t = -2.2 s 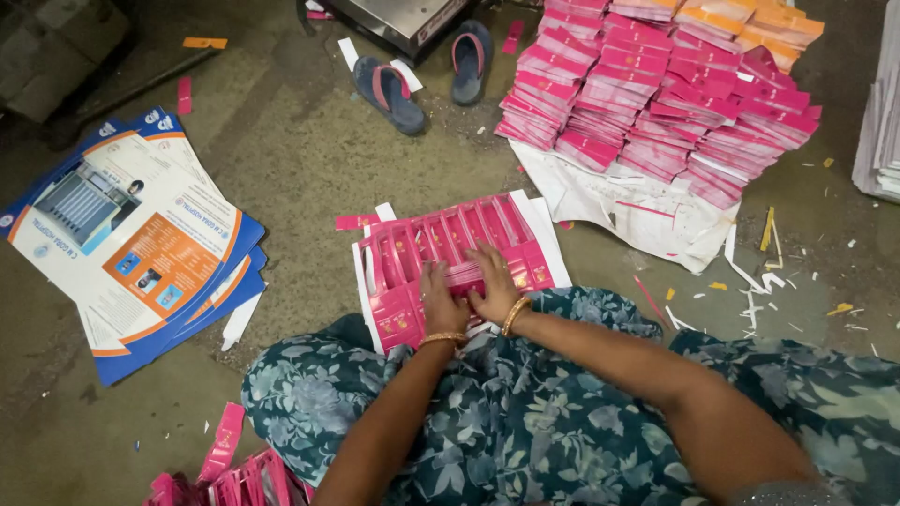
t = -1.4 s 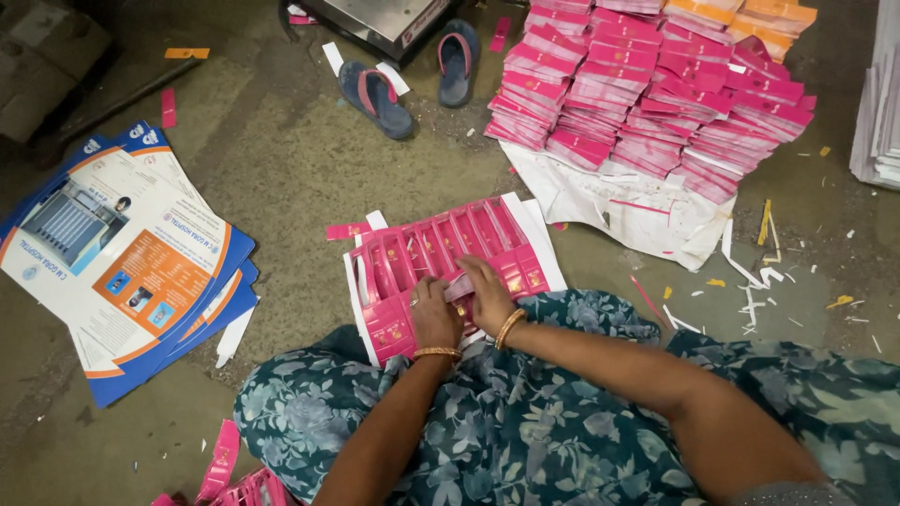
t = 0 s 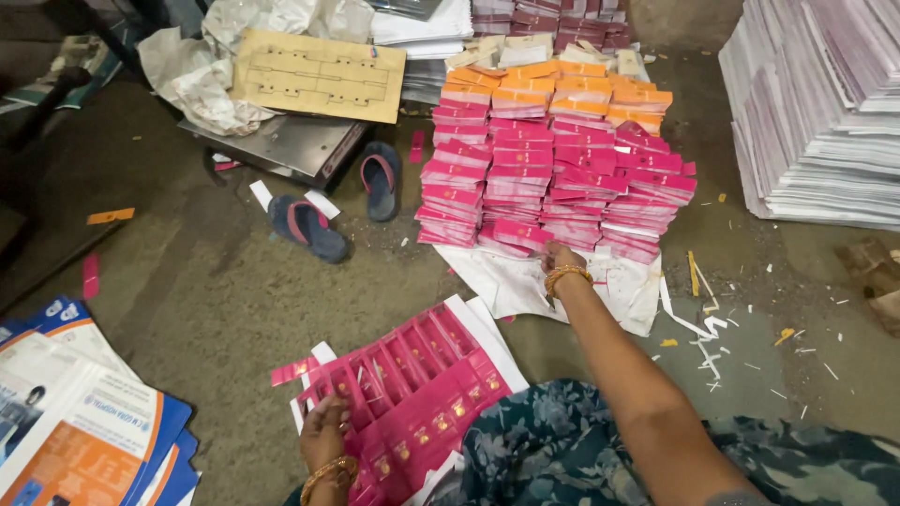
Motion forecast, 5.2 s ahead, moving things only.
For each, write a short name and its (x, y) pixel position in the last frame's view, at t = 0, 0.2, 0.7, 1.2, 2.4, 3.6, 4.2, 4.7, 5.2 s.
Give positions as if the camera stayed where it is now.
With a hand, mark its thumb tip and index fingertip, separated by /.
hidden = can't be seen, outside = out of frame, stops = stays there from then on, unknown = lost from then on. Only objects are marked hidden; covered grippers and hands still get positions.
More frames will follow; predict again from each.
stack of pink die-cut sheets: (408, 405) (408, 402) (409, 400) (407, 404) (406, 408) (421, 394) stops
bundle of pink tags: (522, 236) (514, 236) (505, 232) (508, 232) (503, 240) stops
left hand: (338, 401)/(338, 396) (341, 401)/(343, 396) (341, 402)/(339, 398) (326, 423)/(323, 420) outside (349, 464)/(342, 491) (335, 449)/(346, 468) (336, 430)/(348, 455) (363, 443)/(356, 445)
right hand: (548, 242)/(547, 243) (541, 238)/(542, 245) (534, 228)/(548, 237) (503, 252)/(498, 242) (462, 348)/(466, 338) (339, 453)/(332, 416) (350, 415)/(347, 416) (351, 421)/(353, 403) (352, 412)/(355, 400)

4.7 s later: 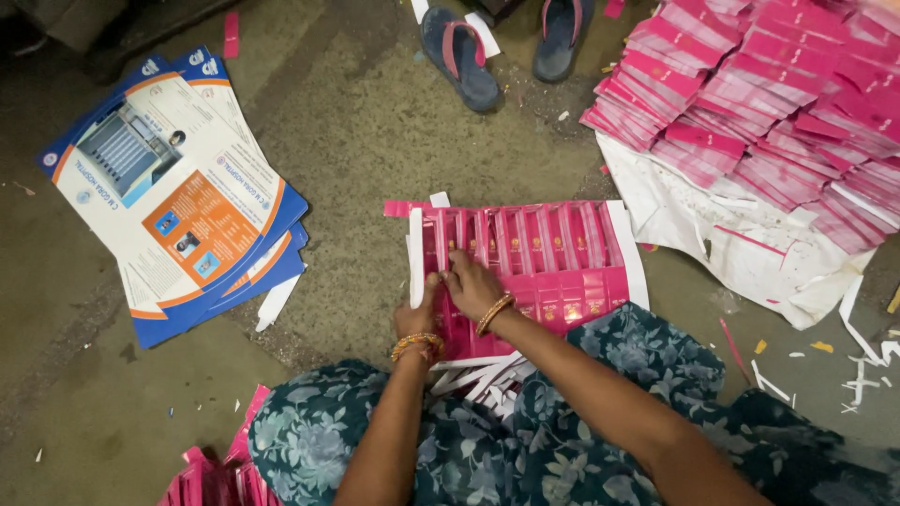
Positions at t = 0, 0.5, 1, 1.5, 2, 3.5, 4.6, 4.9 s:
stack of pink die-cut sheets: (526, 278) (527, 277) (528, 276) (530, 277) (520, 275) (508, 283) (523, 272) (523, 276)
bundle of pink tags: hidden hidden (448, 298) (452, 308) (442, 318) (701, 144) (725, 140) (725, 140)
left hand: (435, 275)/(435, 301) (456, 297)/(446, 296) (441, 258)/(426, 284) (421, 257)/(441, 288) (414, 261)/(430, 288) (453, 318)/(402, 302) (472, 284)/(448, 294) (451, 262)/(455, 300)
right hand: (448, 273)/(454, 257) (451, 265)/(455, 254) (452, 259)/(456, 255) (460, 255)/(462, 250) (430, 290)/(445, 270) (749, 129)/(762, 154) (463, 257)/(473, 257) (467, 259)/(475, 263)

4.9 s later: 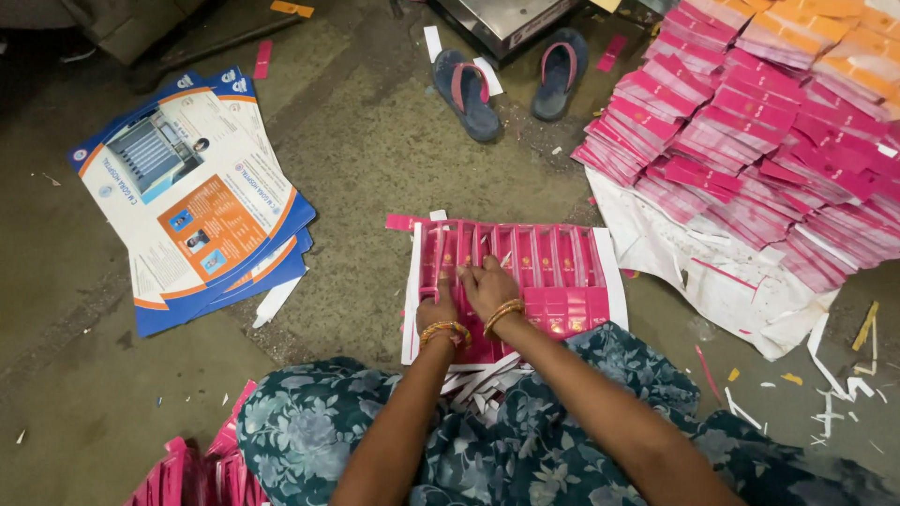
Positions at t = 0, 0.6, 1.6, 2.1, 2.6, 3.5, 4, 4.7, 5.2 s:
bundle of pink tags: (464, 320) (471, 324) (463, 346) (632, 154) (712, 175) (720, 167) stops
left hand: (444, 273)/(446, 311) (427, 270)/(442, 307) (430, 280)/(454, 300) (435, 295)/(438, 316) (480, 328)/(460, 320) (488, 301)/(467, 300) (465, 262)/(480, 303) (469, 263)/(462, 279) (467, 268)/(459, 301)
right hand: (460, 269)/(467, 275) (470, 260)/(479, 256) (463, 342)/(465, 319) (667, 134)/(669, 134) (754, 172)/(758, 192) (490, 253)/(503, 260) (483, 263)/(493, 274) (497, 260)/(504, 275) (498, 274)/(515, 271)

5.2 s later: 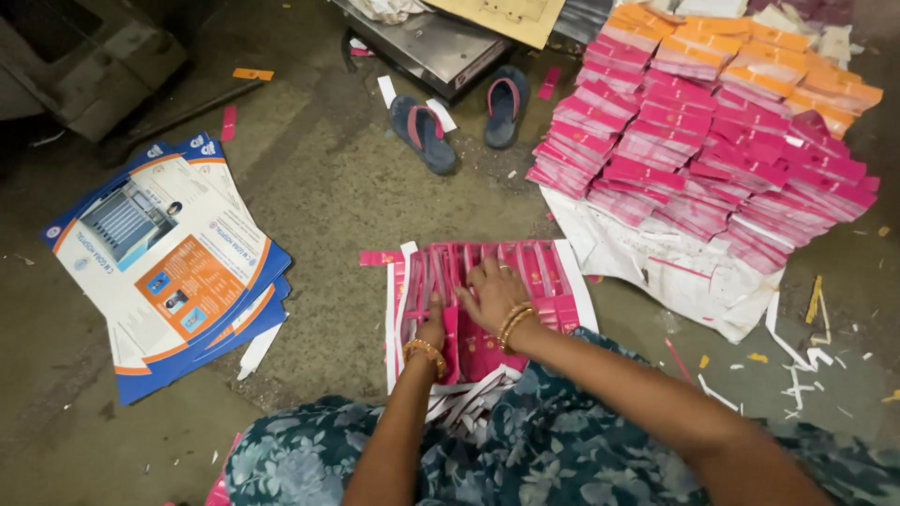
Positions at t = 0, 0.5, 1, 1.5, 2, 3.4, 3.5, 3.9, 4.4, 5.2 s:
bundle of pink tags: (453, 337) (457, 338) (457, 336) (461, 338) (468, 326) (516, 281) (509, 299) (504, 324) (504, 321) (546, 223)
left hand: (434, 295)/(433, 328) (434, 306)/(452, 320) (424, 319)/(448, 318) (437, 319)/(452, 327) (443, 311)/(460, 329) (448, 320)/(442, 336) (468, 327)/(422, 317) (497, 337)/(496, 304) (503, 327)/(490, 294) (442, 252)/(430, 243)
right hand: (458, 293)/(474, 288) (448, 362)/(468, 346) (452, 356)/(447, 341) (454, 343)/(448, 346) (456, 315)/(455, 334) (516, 293)/(525, 293) (515, 310)/(519, 288) (510, 335)/(507, 313) (522, 323)/(509, 307) (582, 221)/(577, 222)

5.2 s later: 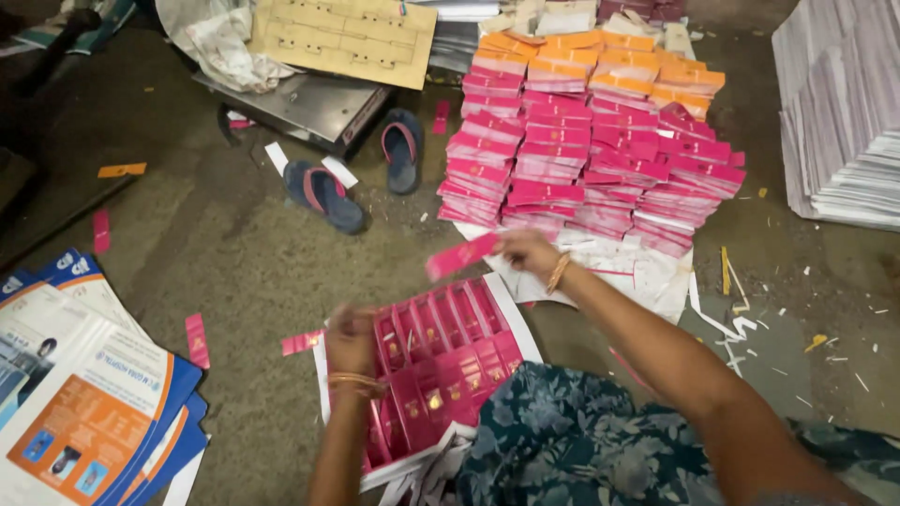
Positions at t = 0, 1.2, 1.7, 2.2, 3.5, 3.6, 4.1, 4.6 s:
bundle of pink tags: (465, 254) hidden hidden hidden (400, 299) (395, 318) (424, 306) (392, 331)
single pink tag: (197, 342) (192, 319) (237, 323) (298, 319) (377, 335) hidden hidden hidden
single pink tag: (304, 342) (304, 342) (304, 342) (313, 333) (382, 339) hidden hidden hidden
left hand: (368, 312)/(354, 304) (232, 346)/(214, 342) (259, 333)/(242, 337) (305, 335)/(300, 331) (410, 326)/(391, 325) (423, 329)/(401, 325) (441, 331)/(426, 330) (401, 342)/(389, 335)

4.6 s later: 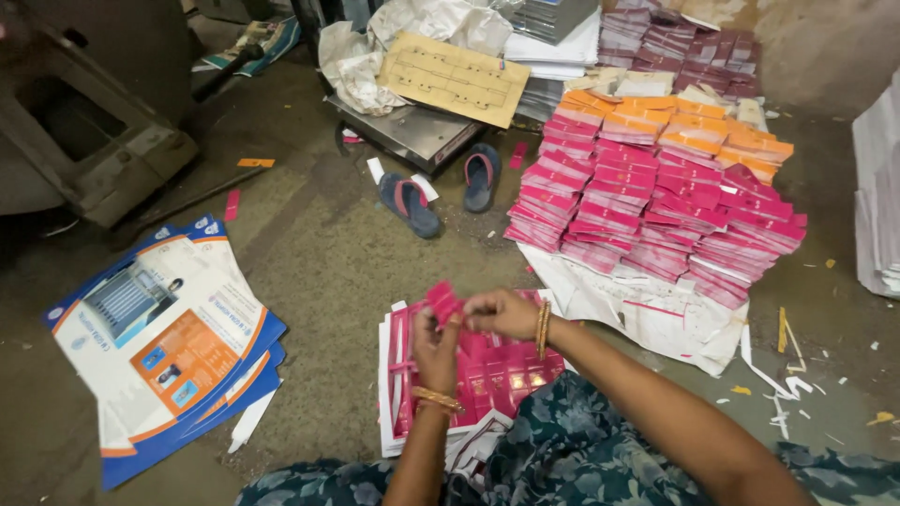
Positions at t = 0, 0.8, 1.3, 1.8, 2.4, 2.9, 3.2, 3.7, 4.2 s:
bundle of pink tags: (447, 305) (546, 235) (601, 209) (580, 221) stops
left hand: (453, 317)/(443, 311) (447, 381)/(446, 376) (448, 397)/(432, 380) (453, 390)/(432, 390) (464, 386)/(429, 381) (460, 367)/(429, 386) (437, 344)/(451, 380) (426, 343)/(448, 374) (424, 348)/(442, 365)
right hand: (467, 326)/(463, 324) (569, 236)/(563, 237) (623, 210)/(628, 215) (611, 216)/(620, 222) (446, 351)/(453, 341) (448, 349)/(464, 347) (449, 345)/(460, 344) (457, 337)/(457, 331) (446, 369)/(461, 366)

